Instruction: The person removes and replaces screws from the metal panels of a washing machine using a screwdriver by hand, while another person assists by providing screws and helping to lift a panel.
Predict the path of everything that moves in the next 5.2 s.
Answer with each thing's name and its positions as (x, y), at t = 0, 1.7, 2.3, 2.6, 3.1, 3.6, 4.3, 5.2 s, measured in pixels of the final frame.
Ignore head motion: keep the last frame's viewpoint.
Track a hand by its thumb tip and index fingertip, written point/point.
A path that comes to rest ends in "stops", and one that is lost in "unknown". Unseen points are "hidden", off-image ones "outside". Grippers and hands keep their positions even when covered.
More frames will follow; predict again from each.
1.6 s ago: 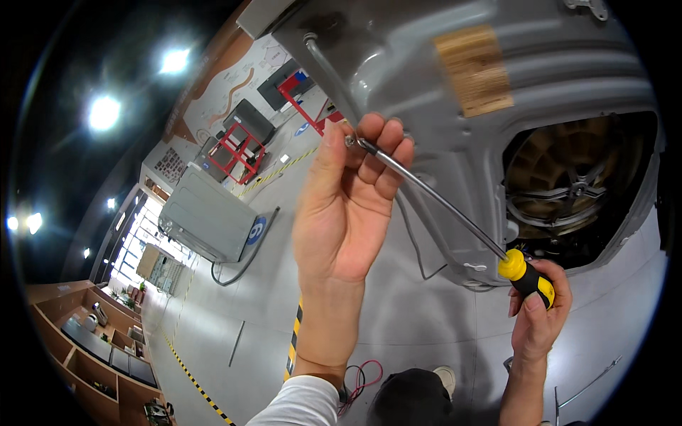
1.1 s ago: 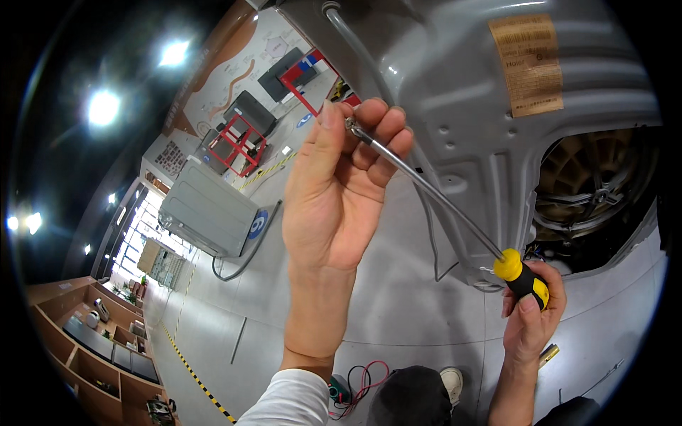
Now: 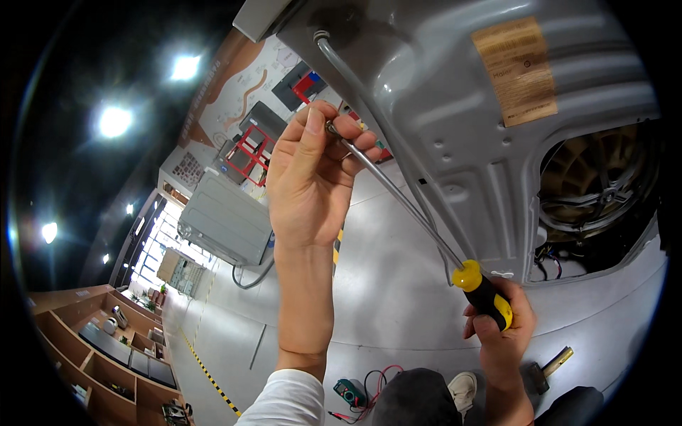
yellow and black screwdriver: (462, 268) (400, 193) (399, 189) (400, 190) (397, 190) (402, 182) stops
small silver screw: (329, 126) (277, 28) (273, 26) (274, 28) hidden hidden hidden hidden
left hand: (297, 117)/(328, 111) (219, 27)/(227, 1) (211, 30)/(232, 0) (219, 30)/outside (298, 55)/(241, 2) (309, 54)/(247, 1) (316, 45)/(246, 2) (309, 33)/(245, 1)
right hand: (474, 318)/(483, 282) (416, 242)/(416, 216) (405, 245)/(425, 208) (437, 233)/(434, 217) (463, 222)/(412, 232) (465, 216)/(422, 223) (477, 210)/(424, 232) (479, 213)/(426, 233)

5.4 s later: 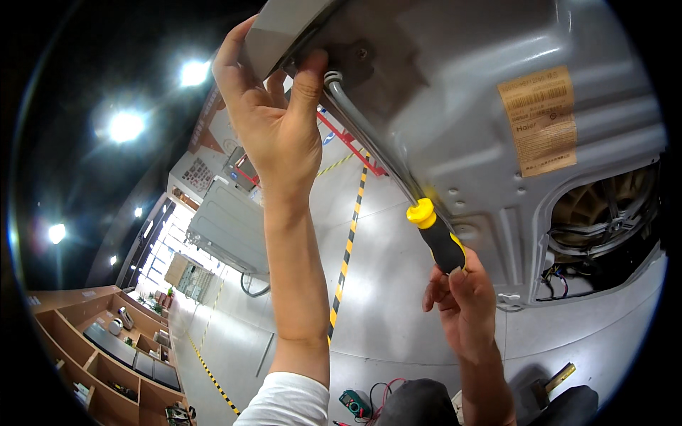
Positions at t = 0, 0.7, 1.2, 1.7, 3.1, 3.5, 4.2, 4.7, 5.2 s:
left hand: (326, 64)/(254, 26) (322, 54)/(255, 25) (321, 87)/(249, 27) (325, 86)/(248, 29) (320, 74)/(244, 31) (321, 65)/(245, 29) (320, 68)/(239, 29) (328, 93)/(243, 33) (324, 86)/(242, 31)
right hand: (492, 245)/(435, 264) (480, 244)/(432, 260) (468, 251)/(429, 260) (473, 243)/(429, 253) (481, 241)/(434, 253) (474, 240)/(428, 259) (472, 240)/(428, 259) (479, 242)/(432, 256) (463, 258)/(431, 240)

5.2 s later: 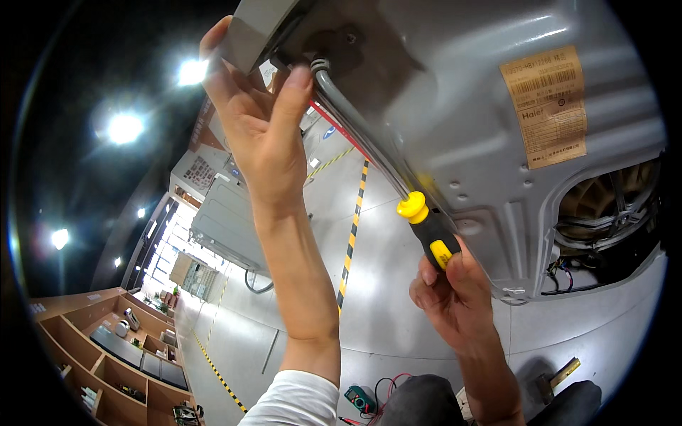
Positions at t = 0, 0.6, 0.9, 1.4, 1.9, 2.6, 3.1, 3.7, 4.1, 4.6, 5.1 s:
yellow and black screwdriver: (408, 200) (404, 202) (405, 202) (403, 200) (408, 197) (413, 203) (411, 204) (425, 202) (411, 204) (423, 338) (601, 355)
left hand: (312, 77)/(225, 26) (312, 82)/(224, 26) (310, 85)/(225, 26) (310, 84)/(223, 28) (312, 74)/(223, 24) (316, 67)/(221, 24) (300, 83)/(220, 29) (304, 80)/(222, 26) (300, 85)/(218, 32) (293, 105)/(267, 73) (604, 334)/(606, 317)
right hand: (466, 254)/(432, 235) (459, 256)/(427, 241) (459, 254)/(427, 239) (454, 251)/(425, 235) (464, 232)/(421, 249) (468, 247)/(422, 247) (472, 232)/(424, 236) (491, 243)/(434, 247) (473, 235)/(424, 263) (493, 352)/(455, 363) (590, 372)/(595, 354)

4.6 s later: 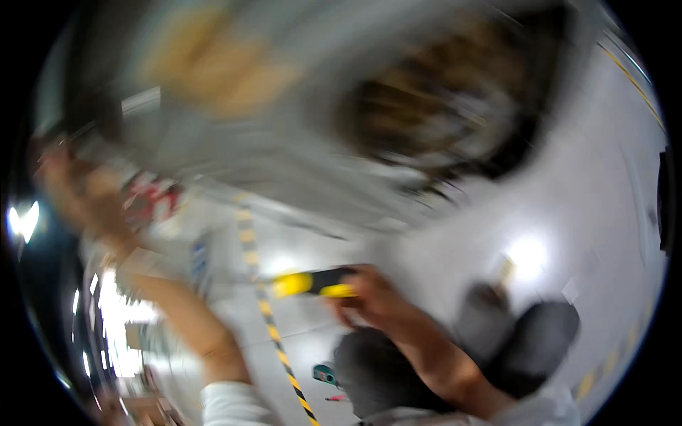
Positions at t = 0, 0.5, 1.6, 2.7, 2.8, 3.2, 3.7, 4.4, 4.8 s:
yellow and black screwdriver: (279, 285) (517, 235) (564, 270) (572, 231) (572, 232) (580, 210) (585, 199) (576, 202) (575, 200)
small silver screw: hidden hidden hidden (584, 143) (592, 147) (615, 123) (631, 80) hidden hidden
left hand: (88, 136)/(70, 118) (492, 218)/(488, 199) (544, 215)/(541, 217) (580, 137)/(584, 139) (589, 140)/(592, 143) (616, 117)/(611, 115) (629, 79)/(632, 80) unknown
right hand: (358, 274)/(332, 296) (512, 256)/(508, 235) (590, 284)/(583, 270) (584, 251)/(579, 242) (583, 251)/(577, 243) (590, 237)/(587, 219) (601, 235)/(594, 210) (597, 243)/(583, 212) (598, 244)/(578, 212)

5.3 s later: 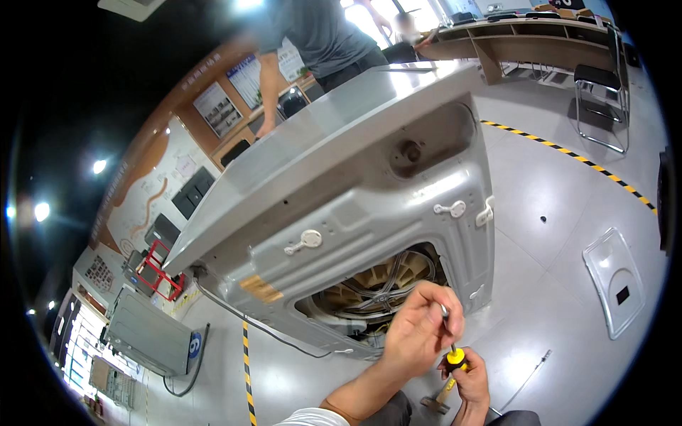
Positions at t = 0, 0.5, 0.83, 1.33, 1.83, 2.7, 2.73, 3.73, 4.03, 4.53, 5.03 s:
yellow and black screwdriver: (455, 354) (430, 420) outside (173, 370) (134, 341) (99, 274) (99, 273) (137, 241) (142, 231) (170, 198) (175, 190)
small silver screw: hidden hidden hidden hidden hidden hidden hidden (99, 181) (109, 175) (142, 148) (157, 137)
left hand: (432, 306)/(448, 304) (308, 289)/(317, 294) (91, 178)/(93, 177) (77, 121)/(78, 128) (67, 111)/(64, 114) (41, 116)/(42, 123) (40, 116)/(40, 122) (99, 177)/(100, 185) (109, 172)/(111, 179) (141, 146)/(143, 150) (158, 133)/(159, 141)
right hand: (452, 372)/(452, 357) outside outside (146, 378)/(183, 380) (125, 352)/(156, 337) (84, 285)/(109, 276) (85, 284)/(109, 273) (131, 243)/(141, 239) (139, 232)/(147, 229) (166, 200)/(174, 197) (172, 190)/(180, 190)

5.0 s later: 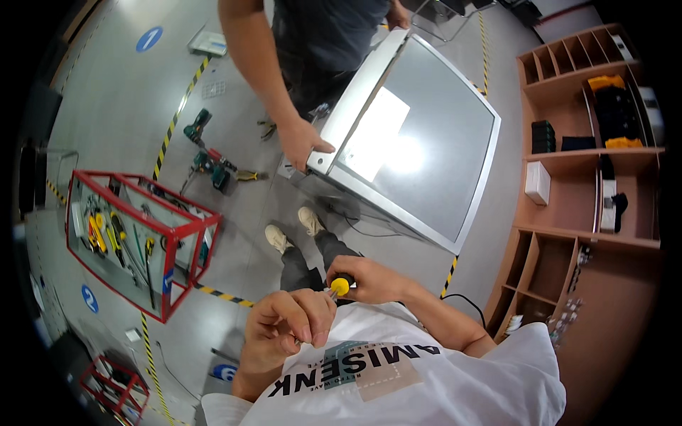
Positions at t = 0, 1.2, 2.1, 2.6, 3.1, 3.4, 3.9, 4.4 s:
yellow and black screwdriver: (337, 290) (329, 281) (342, 282) (339, 282) (332, 284) (328, 281) (325, 277) (330, 275)
small silver screw: (297, 341) (320, 340) (345, 342) (338, 344) (333, 346) hidden hidden hidden
left hand: (288, 344)/(302, 334) (312, 348)/(319, 333) (340, 350)/(343, 337) (337, 352)/(335, 335) (332, 354)/(333, 339) (330, 353)/(330, 335) (345, 343)/(331, 327) (352, 345)/(342, 323)
right hand: (334, 299)/(334, 282) (329, 289)/(327, 272) (342, 285)/(336, 271) (335, 290)/(335, 272) (332, 289)/(329, 274) (330, 288)/(327, 273) (329, 284)/(327, 268) (329, 285)/(331, 268)

